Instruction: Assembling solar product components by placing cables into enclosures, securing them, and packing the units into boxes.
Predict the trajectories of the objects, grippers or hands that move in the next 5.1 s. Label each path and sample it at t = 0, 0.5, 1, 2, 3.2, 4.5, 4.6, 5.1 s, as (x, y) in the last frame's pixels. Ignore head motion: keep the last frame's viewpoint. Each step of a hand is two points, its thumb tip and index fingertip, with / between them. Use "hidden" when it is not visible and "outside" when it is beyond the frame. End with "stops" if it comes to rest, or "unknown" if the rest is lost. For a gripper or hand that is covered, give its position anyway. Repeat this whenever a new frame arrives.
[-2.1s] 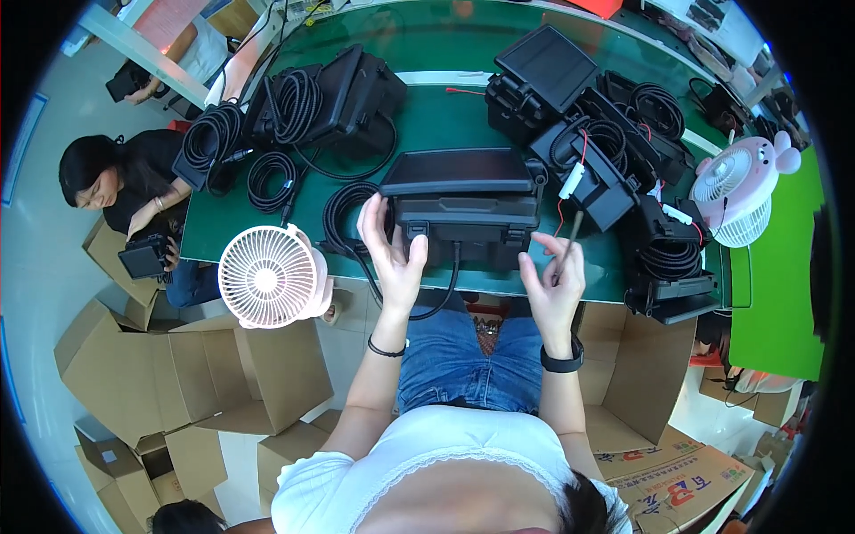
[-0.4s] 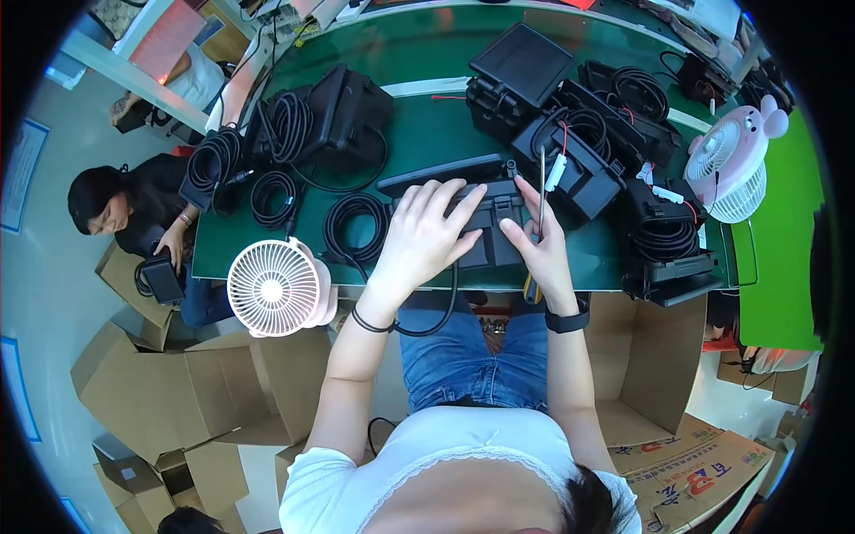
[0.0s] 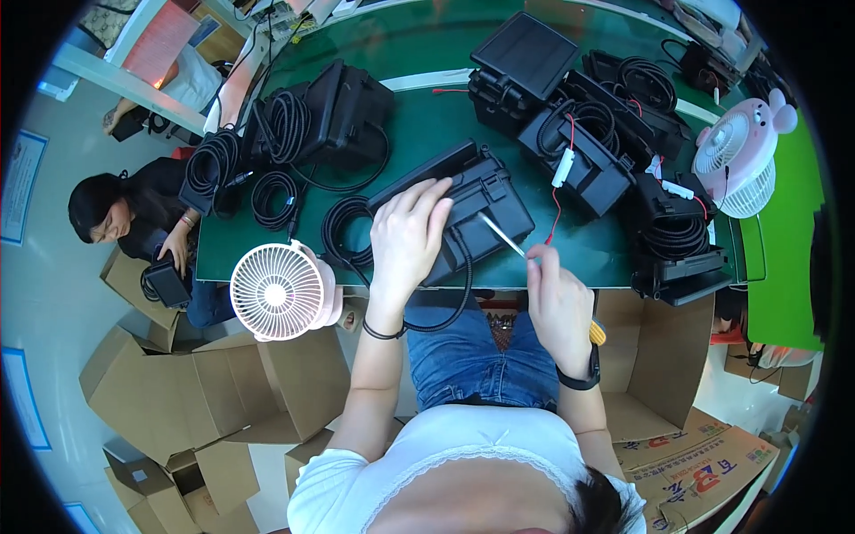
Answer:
yellow-handled screwdriver: (545, 276) (528, 282) (527, 284) (512, 298) (513, 310) (583, 245) (582, 245) (577, 255)
black solar panel enclosure: (454, 216) (456, 210) (458, 213) (462, 213) (467, 222) (487, 234) (486, 235) (491, 247)
coiled black cable: (350, 231) (350, 231) (350, 231) (350, 231) (350, 231) (350, 231) (350, 231) (414, 248)
left hand: (450, 202)/(445, 183) (432, 194)/(430, 182) (434, 202)/(433, 185) (435, 216)/(420, 184) (424, 233)/(426, 208) (390, 262)/(368, 242) (390, 261)/(371, 239) (417, 309)/(410, 281)
right hand: (535, 261)/(537, 256) (513, 268)/(519, 265) (514, 271)/(516, 264) (501, 296)/(506, 285) (511, 304)/(505, 308) (575, 223)/(570, 221) stops

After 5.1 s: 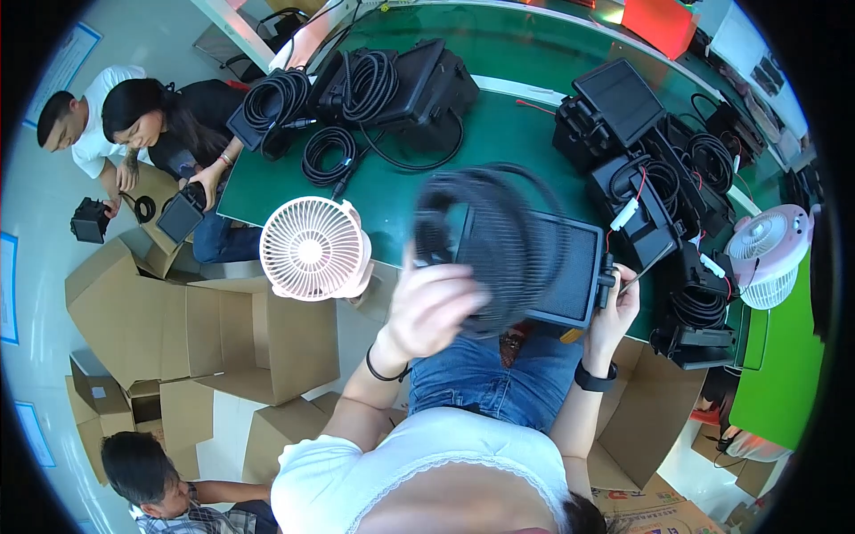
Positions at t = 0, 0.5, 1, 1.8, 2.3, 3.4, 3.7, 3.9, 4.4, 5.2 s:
yellow-handled screwdriver: (611, 298) (620, 303) (670, 339) (615, 316) (603, 304) (622, 311) (613, 310) (602, 301) (610, 312) (615, 309)
black solar panel enclosure: (534, 267) (543, 268) (398, 252) (218, 192) (237, 193) (247, 198) stops
coiled black cable: (488, 247) (523, 246) (341, 214) (181, 200) (199, 186) (206, 183) stops
black solar panel enclosure: (608, 113) (608, 113) (608, 113) (608, 113) (608, 113) (608, 105) (554, 99) (543, 113) (533, 230) (536, 269)
left hand: (463, 306)/(471, 277) (489, 296)/(510, 275) (350, 279)/(315, 251) (212, 202)/(190, 202) (223, 191)/(195, 183) (602, 140)/(583, 91) (549, 115)/(521, 82) (538, 157)/(513, 115) (498, 268)/(508, 247) (504, 312)/(488, 274)
right hand: (613, 272)/(609, 266) (613, 279)/(611, 272) (681, 315)/(677, 294) (610, 297)/(604, 291) (594, 288)/(589, 278) (632, 294)/(611, 285) (619, 293)/(598, 286) (606, 286)/(585, 280) (592, 300)/(607, 267) (614, 289)/(611, 270)

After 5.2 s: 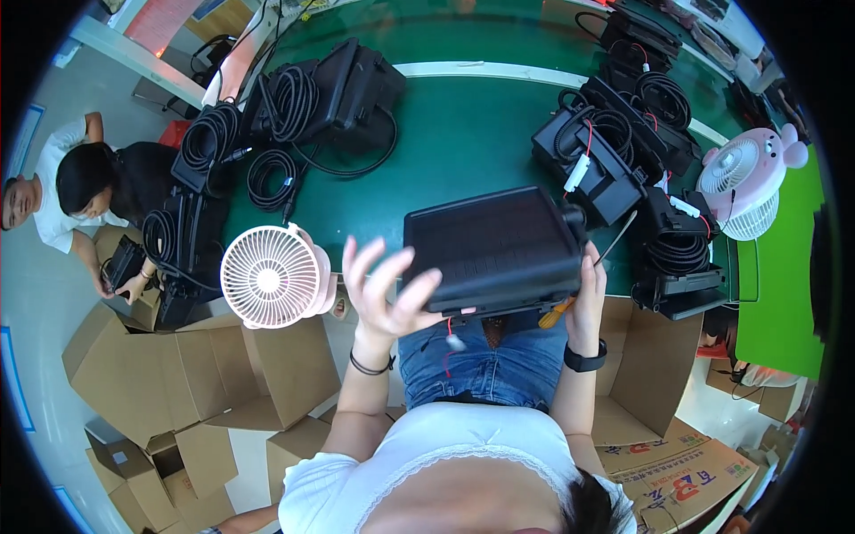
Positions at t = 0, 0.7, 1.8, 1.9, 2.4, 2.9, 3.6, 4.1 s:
yellow-handled screwdriver: (588, 271) (566, 284) (567, 275) (567, 272) (596, 288) (621, 311) (581, 270) (560, 238)
black solar panel enclosure: (492, 251) (476, 237) (479, 229) (479, 227) (481, 222) (481, 222) (481, 222) (475, 246)
coiled black cable: hidden (480, 270) (376, 217) stops
left hand: (465, 303)/(437, 270) (466, 292)/(448, 254) (425, 313)/(459, 315) (434, 316)/(461, 317) (435, 318)/(458, 308) (415, 306)/(433, 304) (472, 277)/(460, 234) (443, 318)/(458, 287)
right hand: (582, 252)/(576, 231) (541, 269)/(550, 236) (543, 259)/(545, 235) (544, 257)/(545, 233) (597, 295)/(589, 286) (667, 345)/(639, 316) (569, 246)/(565, 231) (533, 222)/(551, 187)

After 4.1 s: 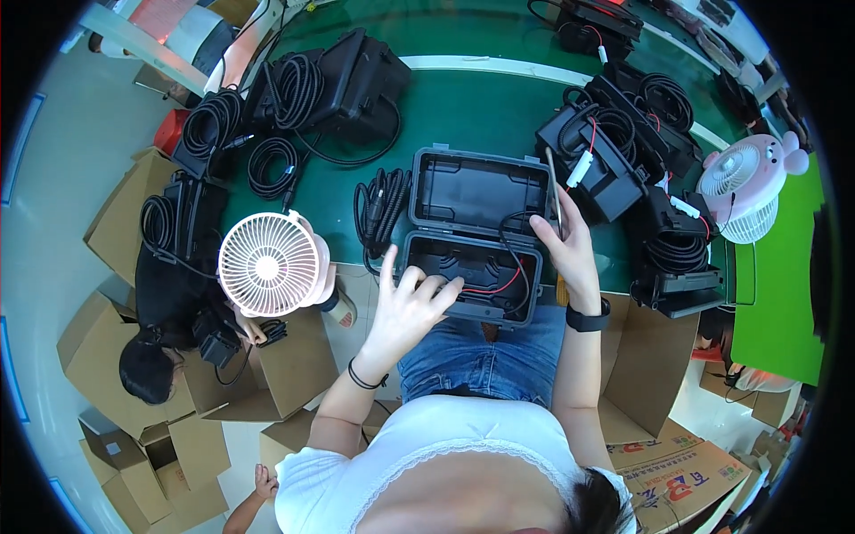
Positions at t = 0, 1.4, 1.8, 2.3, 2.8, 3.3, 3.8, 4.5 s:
yellow-handled screwdriver: (560, 234) (589, 243) (584, 250) (549, 265) (550, 256) (559, 274) (568, 260) (545, 244)
black solar panel enclosure: (476, 238) (495, 204) (492, 204) (471, 203) (473, 202) stops
left hand: (441, 309)/(458, 279) (518, 277)/(514, 214) (508, 267)/(516, 231) (451, 233)/(394, 193) (456, 237)/(416, 190) (464, 235)/(416, 215) (471, 239)/(421, 218) (432, 216)/(395, 168)
right hand: (534, 217)/(552, 183) (550, 229)/(563, 189) (540, 240)/(569, 183) (509, 269)/(532, 204) (514, 266)/(531, 201) (533, 253)/(545, 229) (528, 244)/(528, 226) (519, 231)/(552, 185)

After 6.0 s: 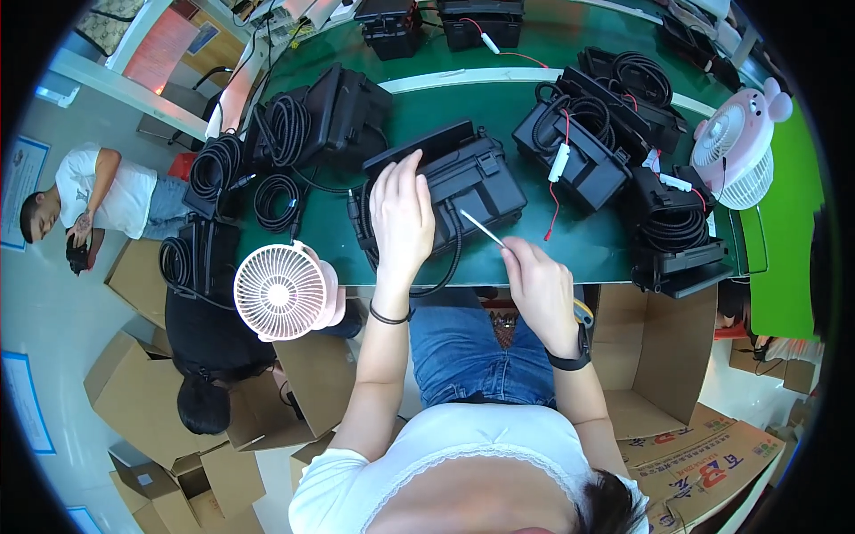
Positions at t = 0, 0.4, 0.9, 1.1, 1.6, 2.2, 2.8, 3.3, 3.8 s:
yellow-handled screwdriver: (528, 264) (519, 261) (506, 278) (511, 276) (490, 284) (511, 303) (570, 254) stops
black solar panel enclosure: (448, 194) (448, 195) (451, 192) (452, 193) (454, 190) (459, 203) (458, 258) (470, 249) (474, 241)
coiled black cable: (365, 224) (365, 224) (365, 224) (365, 224) (365, 224) (365, 224) (365, 224) (351, 236) (442, 228)
left hand: (420, 176)/(418, 156) (424, 183)/(428, 166) (431, 197)/(437, 180) (431, 197)/(436, 180) (428, 193)/(433, 177) (442, 215)/(447, 197) (426, 308)/(413, 306) (361, 262)/(343, 247) (466, 312)/(451, 247)
right hand: (508, 252)/(511, 246) (501, 245)/(505, 243) (495, 256)/(482, 267) (500, 261)/(491, 270) (483, 262)/(470, 272) (506, 283)/(497, 300) (551, 235)/(548, 227) (558, 235)/(557, 229) (544, 238)/(547, 230)

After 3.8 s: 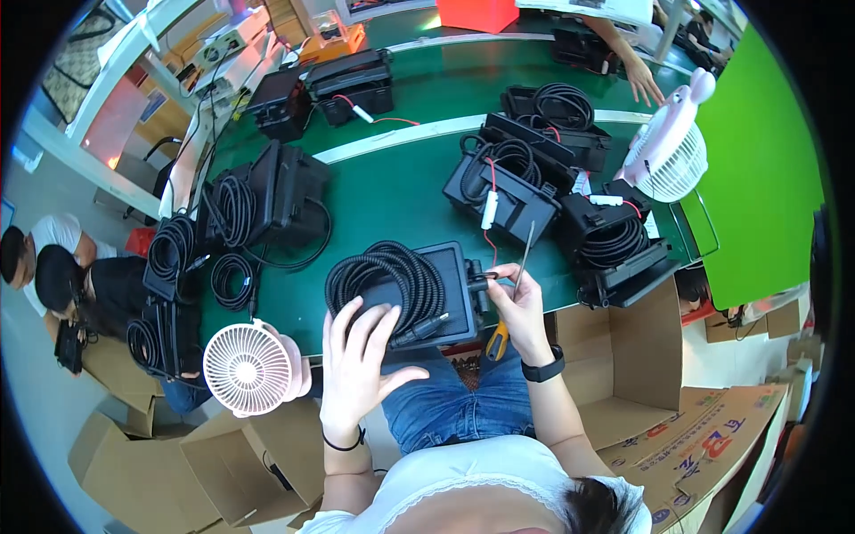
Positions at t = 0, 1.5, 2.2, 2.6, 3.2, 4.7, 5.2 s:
yellow-handled screwdriver: (513, 294) (466, 297) (467, 298) (469, 299) (469, 299) (465, 302) (453, 319)
black solar panel enclosure: (421, 296) (313, 250) (335, 246) (334, 243) (159, 350) (189, 312) (189, 312)
coiled black cable: (385, 294) (266, 263) (290, 266) (296, 261) hidden (163, 302) (163, 302)
black solar panel enclosure: (351, 88) (351, 88) (351, 88) (351, 88) (351, 88) (351, 88) (284, 104)
left hand: (423, 364)/(397, 308) (293, 296)/(285, 242) (329, 294)/(324, 253) (344, 284)/(321, 246) (174, 422)/(144, 463) (104, 154)/(91, 139) (304, 82)/(303, 126)
right hand: (486, 281)/(489, 273) (444, 284)/(435, 278) (450, 283)/(440, 278) (451, 282)/(441, 276) (451, 283)/(441, 277) (448, 291)/(435, 289) (438, 304)/(424, 312)

